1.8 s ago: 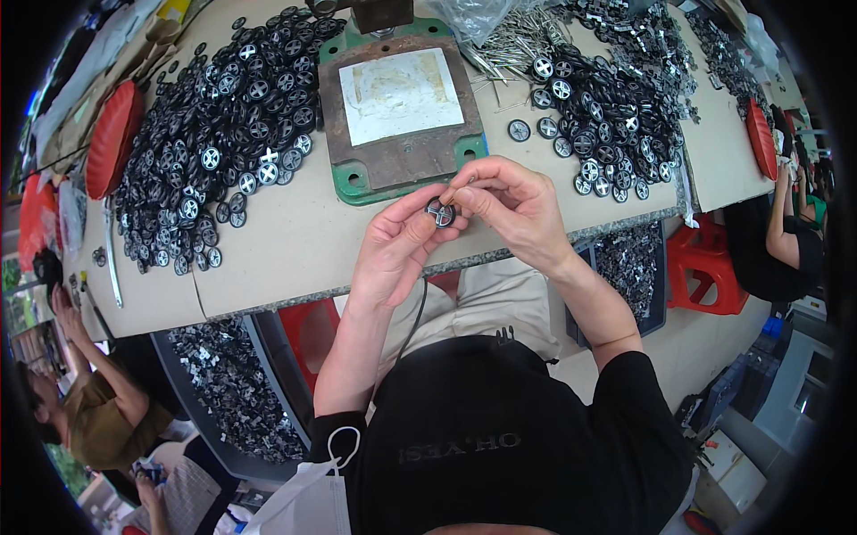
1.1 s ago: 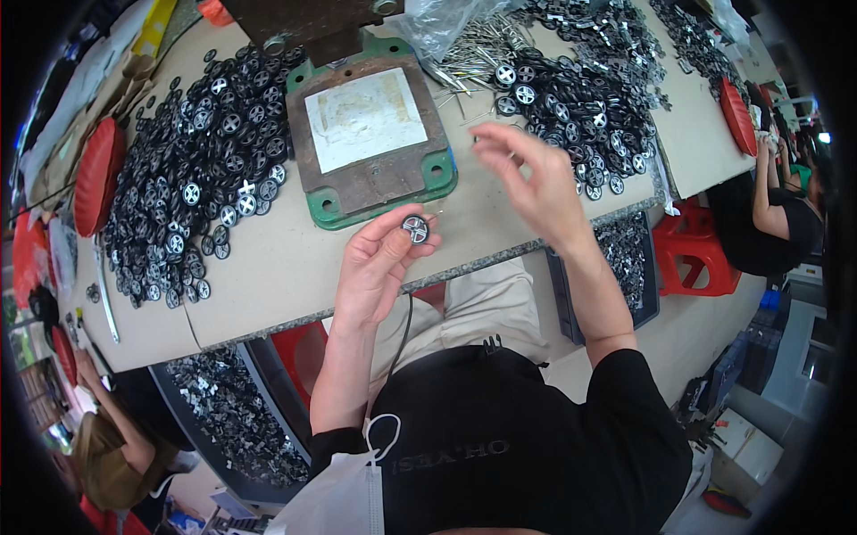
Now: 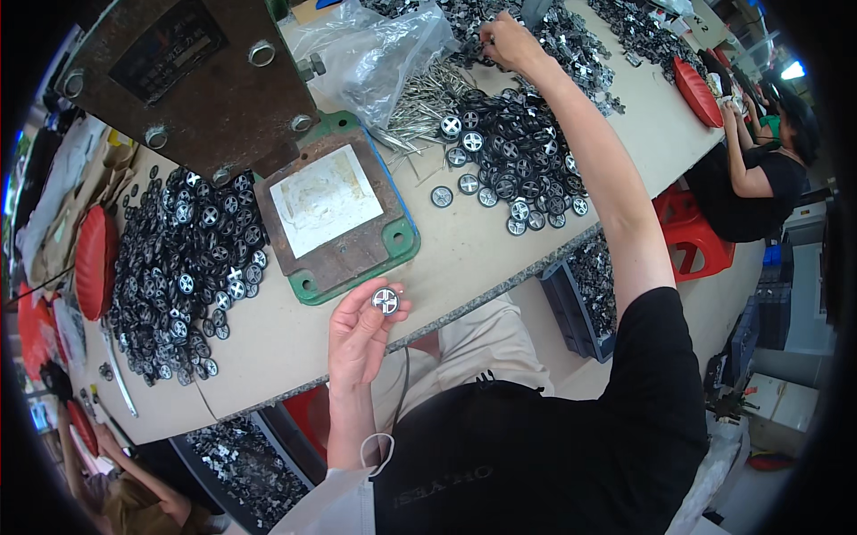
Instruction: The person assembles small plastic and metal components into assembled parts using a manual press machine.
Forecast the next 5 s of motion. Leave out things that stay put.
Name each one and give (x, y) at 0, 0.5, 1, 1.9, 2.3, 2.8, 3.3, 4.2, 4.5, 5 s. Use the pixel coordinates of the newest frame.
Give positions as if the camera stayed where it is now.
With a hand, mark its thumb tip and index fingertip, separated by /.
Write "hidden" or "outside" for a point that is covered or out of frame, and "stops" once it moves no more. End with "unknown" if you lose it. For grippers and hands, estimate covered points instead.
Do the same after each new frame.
black and silver toy wheel: (386, 301) (386, 299) (391, 288) (397, 287) (393, 286) (387, 289) (391, 285) (390, 283) (391, 284) (396, 287)
thin metal axle: hidden (402, 283) (412, 269) (411, 279) (420, 265) (413, 269) (416, 256) (418, 259) (420, 261) (424, 264)
grey toy chassis block: hidden (479, 115) (433, 240) (415, 266) (405, 273) (404, 277) (408, 274) (405, 269) (406, 270) (414, 276)
black and silver toy wheel: (441, 197) (441, 197) (441, 197) (441, 197) (441, 197) (442, 201) (430, 232) (421, 248) (428, 252) (437, 263)
left hand: (377, 310)/(380, 278) (377, 305)/(381, 276) (389, 295)/(386, 268) (403, 298)/(391, 271) (388, 294)/(382, 271) (382, 296)/(379, 271) (385, 293)/(382, 268) (389, 291)/(382, 270) (390, 293)/(384, 271) (401, 298)/(391, 275)
right hand: (486, 47)/(484, 35) (492, 117)/(481, 105) (447, 246)/(432, 224) (427, 278)/(415, 256) (429, 265)/(420, 238) (450, 219)/(444, 199) (439, 230)/(430, 216) (436, 261)/(433, 245) (439, 272)/(434, 249) (442, 278)/(424, 254)

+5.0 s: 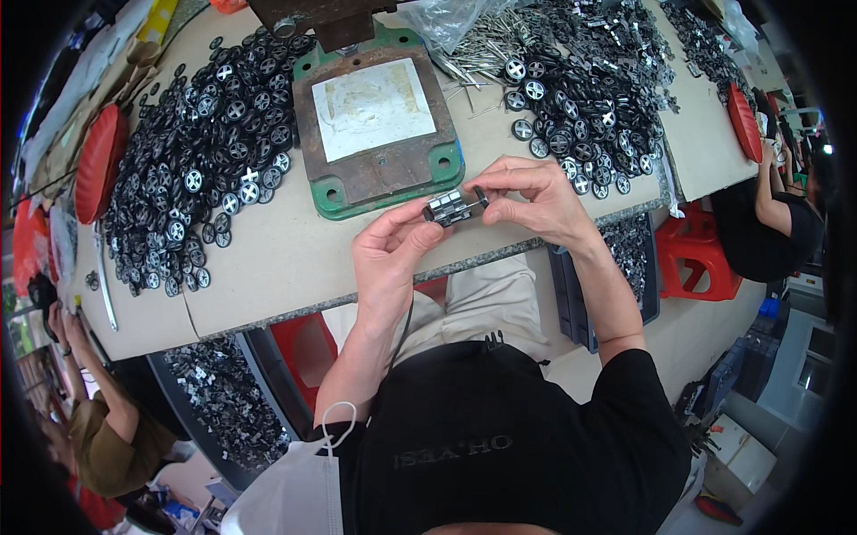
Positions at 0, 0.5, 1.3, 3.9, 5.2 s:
black and silver toy wheel: (431, 215) (432, 215) (363, 105) hidden hidden
grey toy chassis block: (453, 207) (450, 205) (379, 120) hidden hidden
left hand: (434, 228)/(428, 201) (437, 229)/(428, 200) (373, 130)/(370, 109) (192, 382)/(169, 380) (353, 207)/(374, 178)
right hand: (482, 215)/(468, 186) (484, 198)/(471, 184) (483, 191)/(479, 145) unknown

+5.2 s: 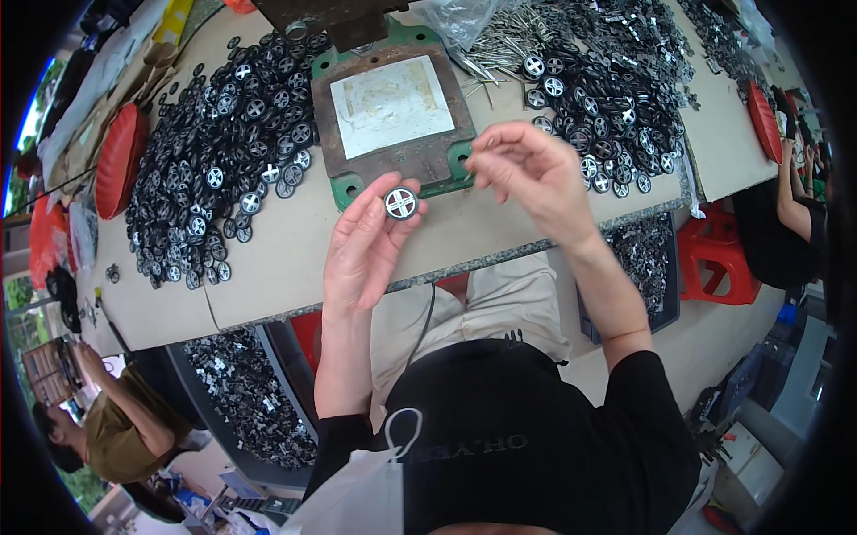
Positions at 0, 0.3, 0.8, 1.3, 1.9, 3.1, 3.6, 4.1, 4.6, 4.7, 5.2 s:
black and silver toy wheel: (400, 203) (422, 209) (427, 210) (438, 215) (442, 220) (449, 218) stops
thin metal axle: hidden (433, 196) (432, 205) (445, 208) (458, 211) (467, 203) (473, 205) (478, 206) stops
grey toy chassis block: hidden hidden hidden hidden hidden (521, 169) (505, 175) (513, 184) stops
left hand: (373, 204)/(394, 175) (395, 209)/(418, 181) (407, 211)/(422, 180) (418, 218)/(432, 190) (426, 223)/(439, 195) (437, 222)/(445, 195) (441, 222)/(448, 195) (450, 228)/(453, 198) (457, 230)/(455, 201) stops
right hand: (485, 161)/(478, 141) (450, 190)/(442, 174) (450, 204)/(446, 193) (508, 143)/(497, 128) (577, 24)/(573, 4) (526, 180)/(525, 162) (518, 184)/(528, 166) (526, 184)/(524, 165) (517, 200)/(519, 165) (516, 201)/(519, 160) (515, 202)/(514, 161)

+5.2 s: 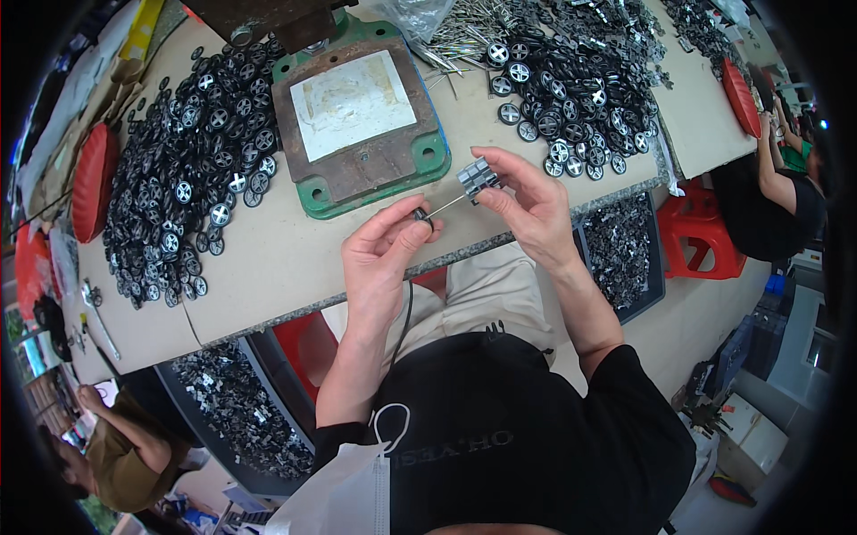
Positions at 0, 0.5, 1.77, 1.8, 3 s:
thin metal axle: (447, 205) (446, 208) (455, 193) stops
grey toy chassis block: (478, 179) (472, 178) (440, 204) stops
black and silver toy wheel: (509, 114) (509, 114) (488, 122) (482, 132) (467, 180)
right hand: (482, 192)/(478, 150) (481, 194)/(474, 150) (501, 139)/(483, 107) (498, 148)/(479, 115) (463, 207)/(452, 190)

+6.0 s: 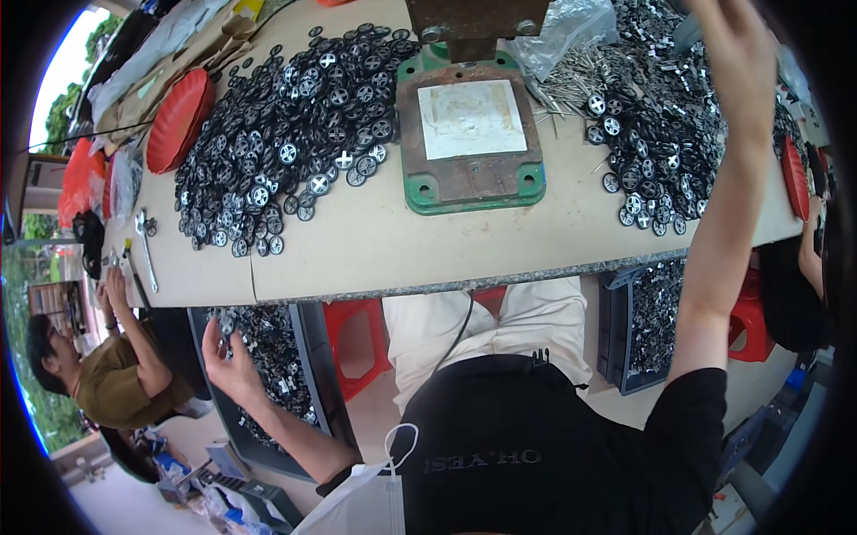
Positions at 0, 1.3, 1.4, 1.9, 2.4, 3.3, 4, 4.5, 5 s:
thin metal axle: hidden hidden (525, 212) (506, 221) (509, 224) hidden (518, 225) (530, 219) (530, 222)
grey toy chassis block: hidden hidden hidden hidden hidden hidden (586, 179) (562, 203) (561, 206)
left hand: (233, 328)/(212, 317) (475, 230)/(491, 205) (480, 229)/(495, 203) (485, 228)/(501, 204) (479, 229)/(494, 208) (481, 229)/(496, 209) (486, 231)/(498, 210) (503, 230)/(506, 206) (507, 235)/(504, 209)
right hand: (678, 19)/outside (561, 183)/(552, 169) (540, 204)/(530, 193) (520, 222)/(517, 212) (565, 163)/(561, 142) (624, 75)/(623, 63) (594, 191)/(583, 168) (565, 217)/(566, 173) (563, 220)/(564, 177)

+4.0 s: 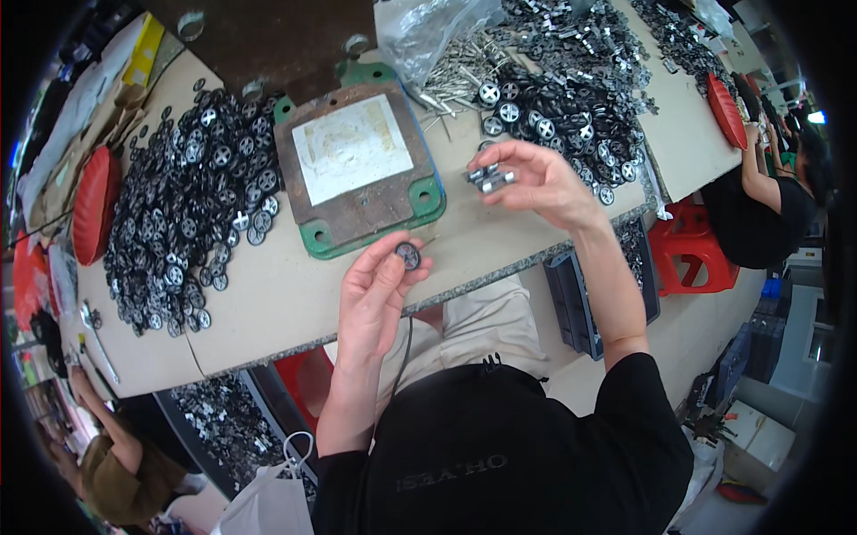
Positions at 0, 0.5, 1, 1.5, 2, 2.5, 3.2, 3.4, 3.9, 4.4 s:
black and silver toy wheel: (407, 255) (411, 248) (413, 249) (410, 249) (411, 251) (414, 249) (408, 244) (417, 248) (423, 247) (411, 246)
grey toy chassis block: (489, 178) (466, 210) (466, 213) (462, 212) (461, 216) (453, 221) (446, 218) (455, 227) (442, 236) (429, 238)
left hand: (392, 259)/(402, 232) (410, 254)/(409, 227) (415, 258)/(408, 230) (414, 258)/(406, 231) (415, 259)/(408, 232) (415, 254)/(409, 227) (407, 252)/(402, 225) (414, 254)/(409, 225) (426, 262)/(409, 231) (404, 253)/(408, 222)
right hand: (499, 189)/(484, 166) (473, 224)/(465, 178) (472, 228)/(463, 182) (469, 225)/(462, 182) (465, 231)/(460, 191) (457, 233)/(448, 196) (454, 230)/(445, 190) (454, 237)/(446, 209) (441, 253)/(433, 240) (487, 169)/(479, 144)

